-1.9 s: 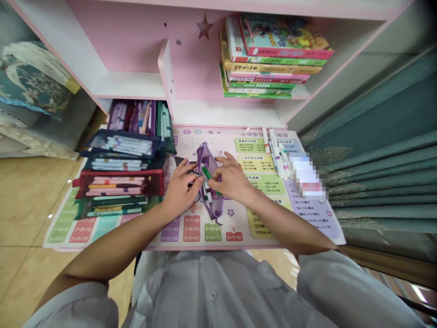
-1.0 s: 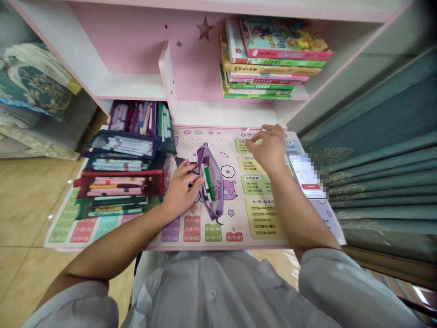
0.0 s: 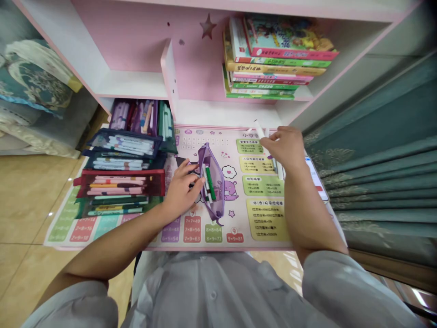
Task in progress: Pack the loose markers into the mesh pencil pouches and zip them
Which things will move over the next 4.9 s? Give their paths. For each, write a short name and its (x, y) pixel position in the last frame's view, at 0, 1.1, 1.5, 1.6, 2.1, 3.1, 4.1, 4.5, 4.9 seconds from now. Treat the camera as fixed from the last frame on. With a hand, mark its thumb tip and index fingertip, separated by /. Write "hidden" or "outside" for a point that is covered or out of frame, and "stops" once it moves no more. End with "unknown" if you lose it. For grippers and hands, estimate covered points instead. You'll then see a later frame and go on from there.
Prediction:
white marker: (262, 138) (211, 189) (207, 189) (207, 189) (207, 189) (207, 189) hidden hidden hidden
white marker with orange band: (267, 141) (267, 141) (267, 141) (267, 141) (266, 140) (215, 175) (211, 180) stops
white marker with grey cap: hidden (273, 157) (273, 157) (273, 157) (273, 157) (273, 157) (273, 157) (274, 158) (252, 160)
right hand: (262, 142)/(262, 147) (207, 186)/(215, 191) (217, 168)/(223, 170) (237, 150)/(240, 153) (263, 146)/(270, 146) (219, 186)/(227, 191) (272, 145)/(279, 145) (268, 150)/(277, 149) (249, 153)/(252, 156)

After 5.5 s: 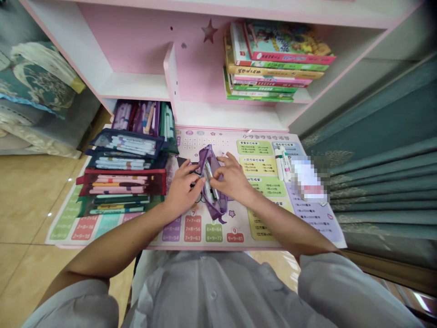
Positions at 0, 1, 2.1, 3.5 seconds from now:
white marker: (280, 168) (280, 168) (248, 158) (213, 182)

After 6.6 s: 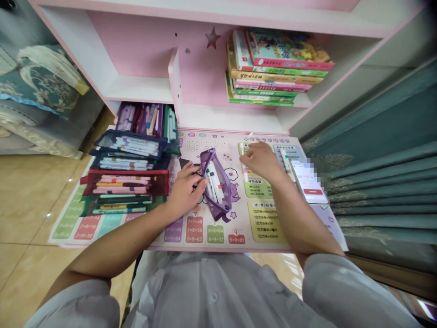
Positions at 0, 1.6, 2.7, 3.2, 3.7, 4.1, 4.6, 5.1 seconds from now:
white marker: (244, 161) (215, 182) hidden hidden hidden hidden hidden hidden
white marker with yellow band: hidden hidden (288, 171) (287, 172) (263, 173) (234, 175) (217, 184) (217, 184)
right hand: (244, 158)/(246, 164) (269, 152)/(273, 150) (281, 158)/(294, 153) (277, 157)/(292, 153) unknown

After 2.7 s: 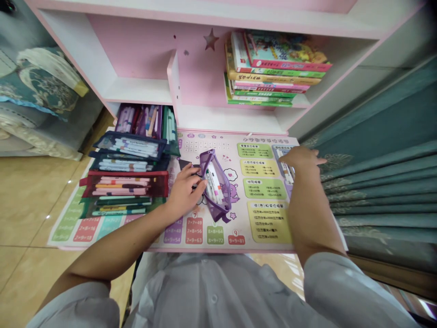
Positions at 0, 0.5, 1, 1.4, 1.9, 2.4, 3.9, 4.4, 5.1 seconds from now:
white marker with yellow band: (287, 171) (286, 172) (262, 174) (233, 176) (216, 185) (216, 185) hidden hidden hidden
white marker with green cap: (281, 167) (281, 167) (281, 167) (281, 167) (281, 167) (281, 167) (222, 181) (216, 182) (216, 182)

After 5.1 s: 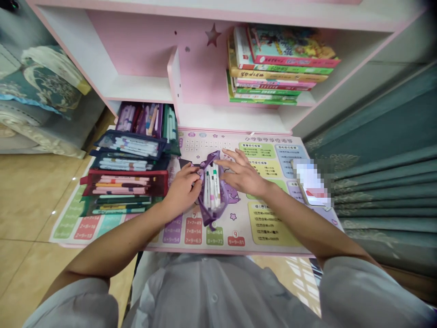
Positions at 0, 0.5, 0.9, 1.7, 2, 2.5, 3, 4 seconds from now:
purple mesh pencil pouch: (212, 190) (216, 186) (223, 182) (232, 179) (228, 180) (229, 180) (228, 179) (229, 183)
left hand: (200, 180)/(202, 184) (213, 177)/(214, 183) (218, 182)/(217, 185) (226, 181)/(225, 178) (256, 178)/(248, 174) (259, 171)/(252, 179) (248, 170)/(244, 175) (240, 173)/(237, 179)
right hand: (223, 177)/(223, 182) (223, 181)/(222, 184) (226, 182)/(229, 174) (249, 176)/(253, 175) (248, 177)/(255, 177) (250, 177)/(256, 180) (249, 179)/(256, 179) (248, 180)/(254, 181)

